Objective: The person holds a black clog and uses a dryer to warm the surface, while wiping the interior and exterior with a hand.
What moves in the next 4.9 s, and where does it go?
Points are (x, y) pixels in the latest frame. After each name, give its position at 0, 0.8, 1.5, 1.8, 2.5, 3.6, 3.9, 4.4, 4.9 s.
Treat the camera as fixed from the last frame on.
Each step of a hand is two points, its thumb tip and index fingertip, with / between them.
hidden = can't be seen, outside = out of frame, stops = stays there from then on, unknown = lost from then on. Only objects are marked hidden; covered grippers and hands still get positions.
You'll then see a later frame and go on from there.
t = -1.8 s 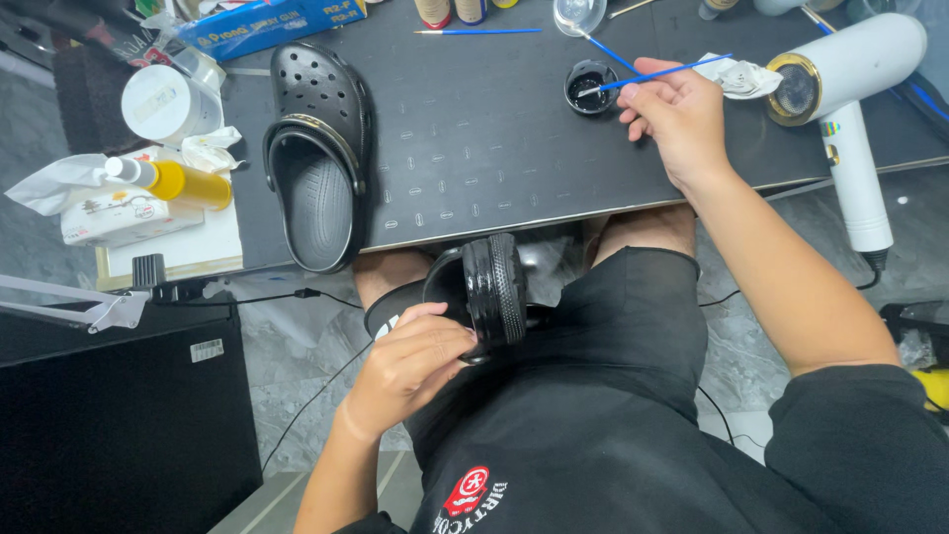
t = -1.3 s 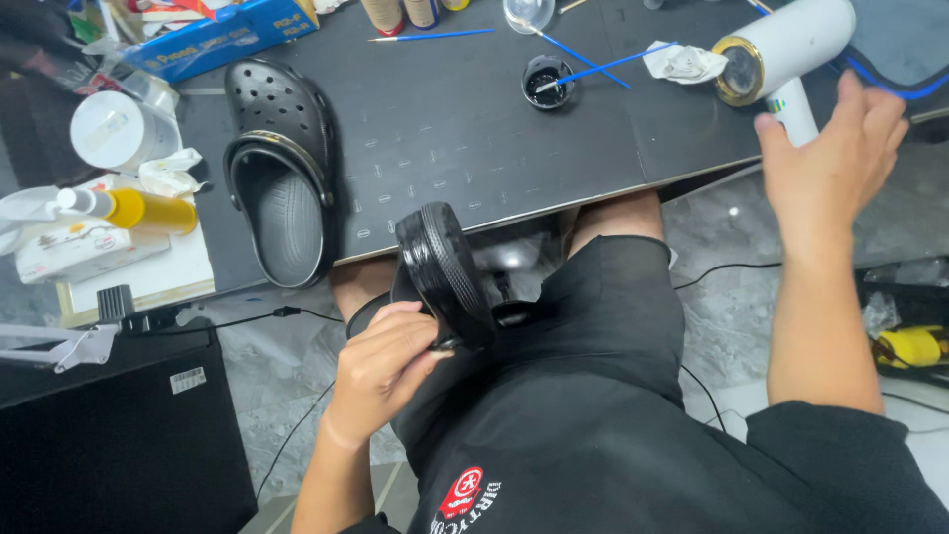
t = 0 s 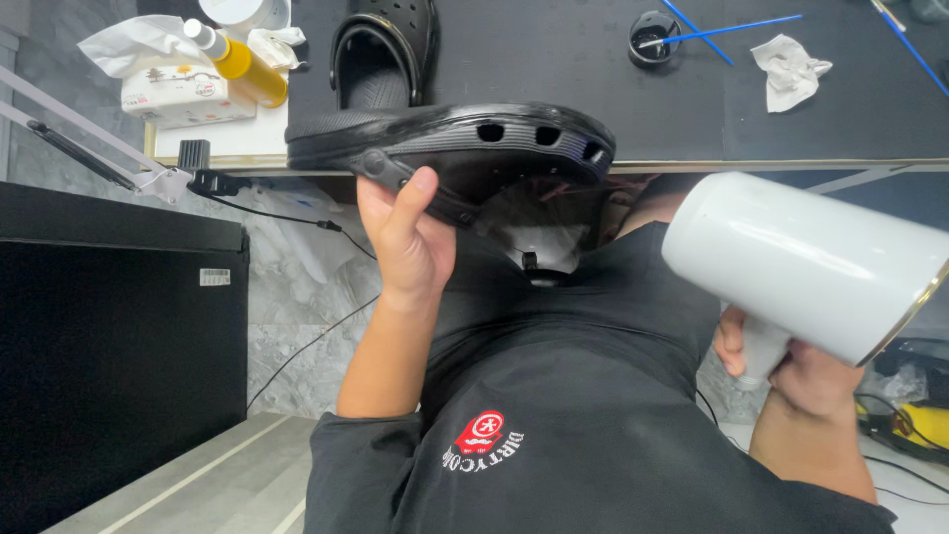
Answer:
black clog: (452, 151) (482, 240) (460, 239) (445, 242) (473, 214) (483, 271) (482, 274) (481, 271) (484, 265)
white hair dryer with gold rim: (808, 270) (757, 285) (752, 250) (660, 258) (638, 269) (614, 150) (607, 179) stops
left hand: (426, 178)/(394, 125) (406, 260)/(422, 208) (435, 281)/(413, 221) (496, 280)/(471, 242) (494, 268)/(476, 240) (475, 253)/(502, 229) stops
right hand: (810, 324)/(757, 265) (708, 330)/(715, 274) (720, 303)/(727, 245) (669, 293)/(672, 276) (681, 277)/(687, 259) (669, 222)/(673, 187) (669, 220)/(658, 169) (671, 220)/(670, 171) (672, 218)/(669, 176)

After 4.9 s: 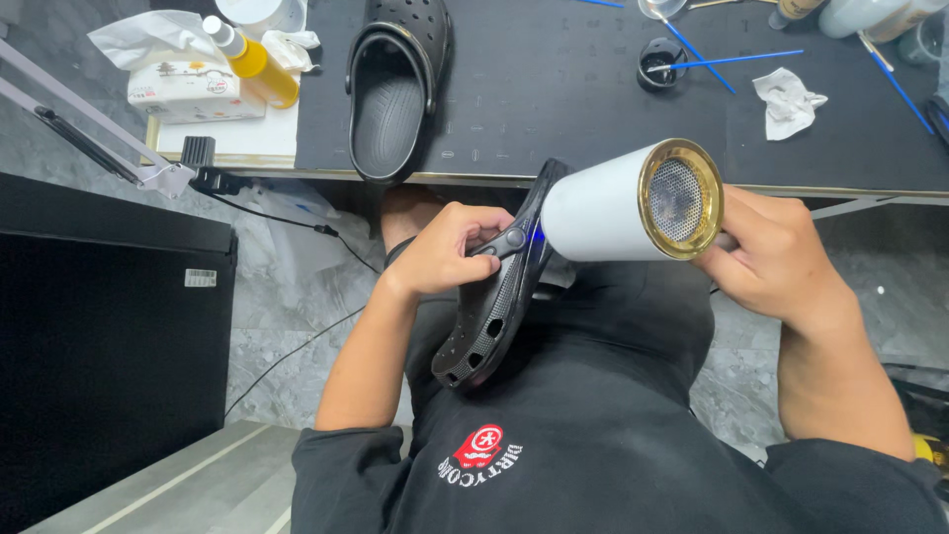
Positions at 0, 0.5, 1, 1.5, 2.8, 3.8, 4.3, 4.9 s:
black clog: (501, 279) (503, 274) (505, 273) (503, 273) (508, 257) (512, 272) stops
white hair dryer with gold rim: (632, 203) (630, 201) (630, 216) (621, 231) (614, 275) (615, 275) (622, 265) (641, 264)
left hand: (491, 267)/(521, 247) (499, 264)/(516, 250) (496, 262)/(518, 242) (507, 265)/(513, 251) (507, 249)/(508, 235) (512, 256)/(512, 242) stops
right hand: (688, 244)/(687, 204) (673, 249)/(680, 211) (666, 260)/(679, 233) (663, 274)/(673, 250) (665, 291)/(667, 264) (668, 288)/(675, 272) (669, 284)/(678, 266) (689, 273)/(694, 270)

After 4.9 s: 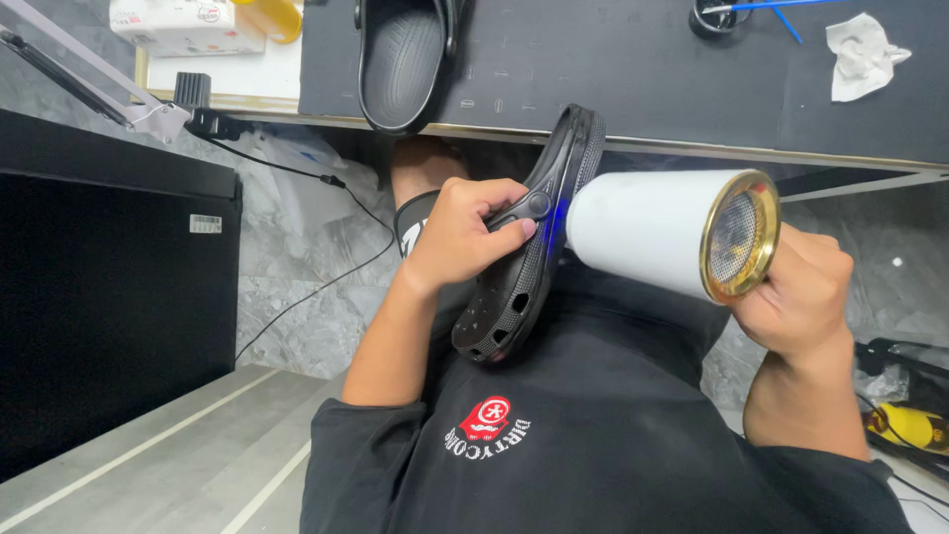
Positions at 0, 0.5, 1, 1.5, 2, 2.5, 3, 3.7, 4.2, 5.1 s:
black clog: (531, 240) (527, 221) (516, 180) (461, 135) (444, 165) (481, 193) (487, 193) (487, 191) (471, 200) (494, 213)
white hair dryer with gold rim: (672, 233) (657, 294) (670, 330) (702, 298) (757, 257) (752, 240) (760, 227) (788, 198) (746, 192) (676, 224)
left hand: (528, 224)/(530, 210) (523, 191)/(530, 179) (498, 138)/(503, 134) (420, 129)/(420, 115) (339, 175)/(352, 130) (373, 188)/(410, 149) (400, 203)/(433, 160) (434, 228)/(435, 175) (471, 254)/(444, 197) (553, 263)/(542, 233)
right hand: (725, 245)/(732, 242) (707, 280)/(727, 276) (710, 314)/(738, 289) (732, 294)/(756, 293) (745, 270)/(774, 234) (737, 265)/(765, 232) (737, 254)/(758, 223) (772, 223)/(759, 221) (747, 229)/(738, 240) (713, 251)/(726, 247)

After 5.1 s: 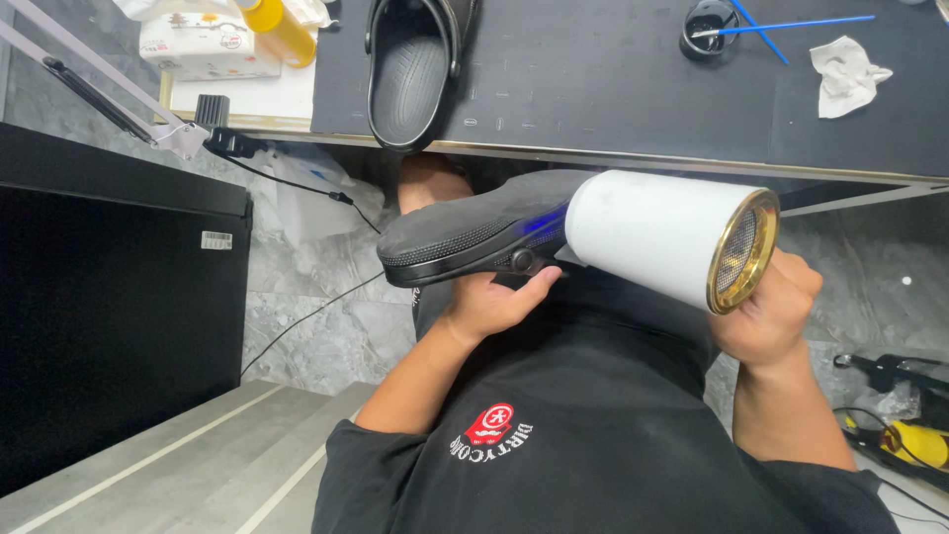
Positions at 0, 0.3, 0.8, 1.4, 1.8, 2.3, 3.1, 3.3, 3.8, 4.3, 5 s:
black clog: (497, 225) (510, 225) (516, 231) (511, 227) (524, 188) (539, 193) (544, 204) (537, 207) stops
white hair dryer with gold rim: (672, 237) (654, 248) (634, 265) (677, 235) (699, 246) (717, 222) (670, 174) (659, 195) (650, 186) (650, 179) (642, 189)
left hand: (553, 274)/(542, 245) (569, 271)/(560, 233) (572, 282)/(562, 260) (559, 271)/(552, 243) (580, 268)/(560, 252) (582, 271)/(567, 250) (578, 275)/(584, 247) stops
right hand: (708, 263)/(720, 260) (702, 263)/(708, 260) (684, 276)/(700, 270) (715, 262)/(724, 251) (740, 257)/(753, 260) (741, 248)/(772, 211) (752, 210)/(756, 136) (741, 221)/(739, 137) (725, 222)/(726, 134) (723, 219)/(720, 134) (723, 219)/(712, 139)

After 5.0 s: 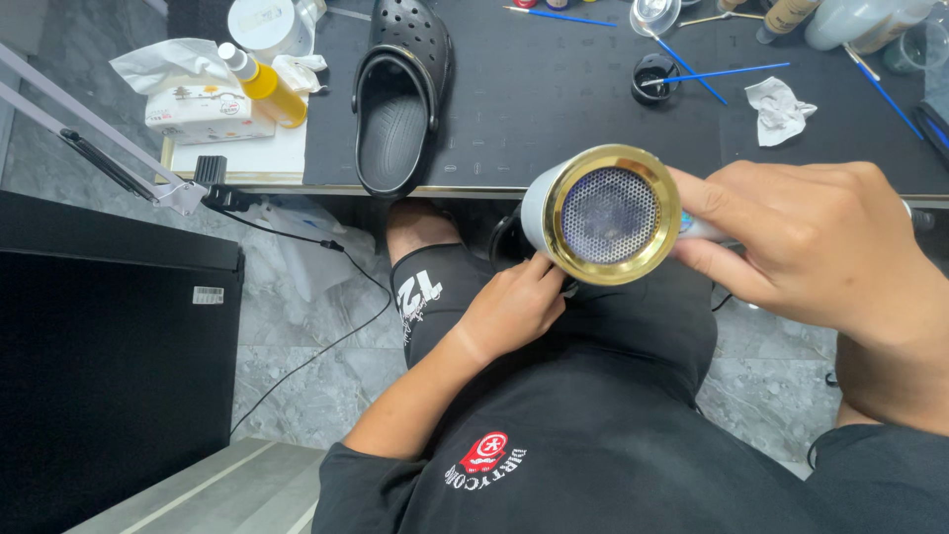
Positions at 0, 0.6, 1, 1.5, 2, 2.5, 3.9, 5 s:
black clog: (510, 239) (506, 239) (519, 241) (537, 237) (540, 235) (551, 244) (541, 243) (485, 203)
white hair dryer with gold rim: (602, 212) (597, 216) (602, 197) (642, 161) (683, 161) (758, 220) (688, 198) (661, 240)
left hand: (557, 299)/(563, 267) (558, 298)/(564, 271) (559, 301)/(561, 273) (558, 300)/(557, 276) (559, 301)/(559, 276) (560, 305)/(560, 293) (556, 303)/(550, 299) (517, 254)/(519, 226)
right hand: (675, 234)/(655, 165) (672, 240)/(651, 168) (672, 235)/(655, 161) (698, 223)/(699, 163) (732, 223)/(735, 170) (774, 272)/(777, 236) (737, 255)/(733, 211) (708, 254)/(709, 217)

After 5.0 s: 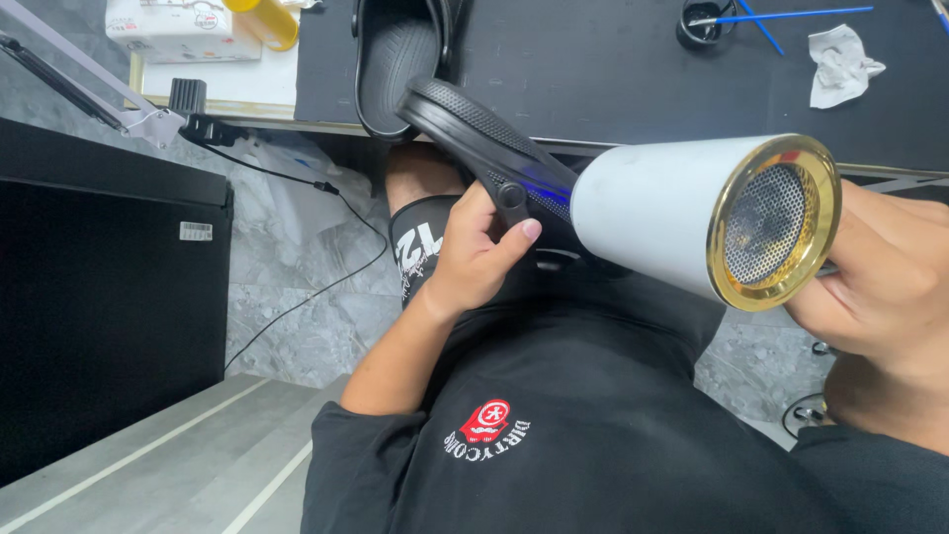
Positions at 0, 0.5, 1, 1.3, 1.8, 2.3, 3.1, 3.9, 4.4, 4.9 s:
black clog: (504, 163) (484, 184) (488, 201) (490, 205) (492, 212) (484, 208) (507, 192) (523, 180) (517, 199) (484, 214)
white hair dryer with gold rim: (703, 218) (730, 228) (787, 223) (800, 264) (784, 271) (766, 214) (751, 261) (695, 265) (834, 178) (747, 190)
left hand: (536, 224)/(540, 192) (509, 244)/(510, 217) (468, 246)/(467, 193) (441, 244)/(453, 184) (446, 253)/(446, 185) (490, 265)/(453, 203) (512, 244)/(483, 183) (493, 246)/(485, 191) (511, 270)/(490, 202) (519, 279)/(497, 228)
right hand: (755, 236)/(765, 194) (752, 246)/(773, 212) (779, 237)/(805, 187) (793, 264)/(826, 214) (778, 292)/(813, 255) (763, 267)/(773, 251) (738, 277)/(762, 240) (723, 263)/(732, 233) (801, 240)/(785, 220) (749, 239)/(735, 248)

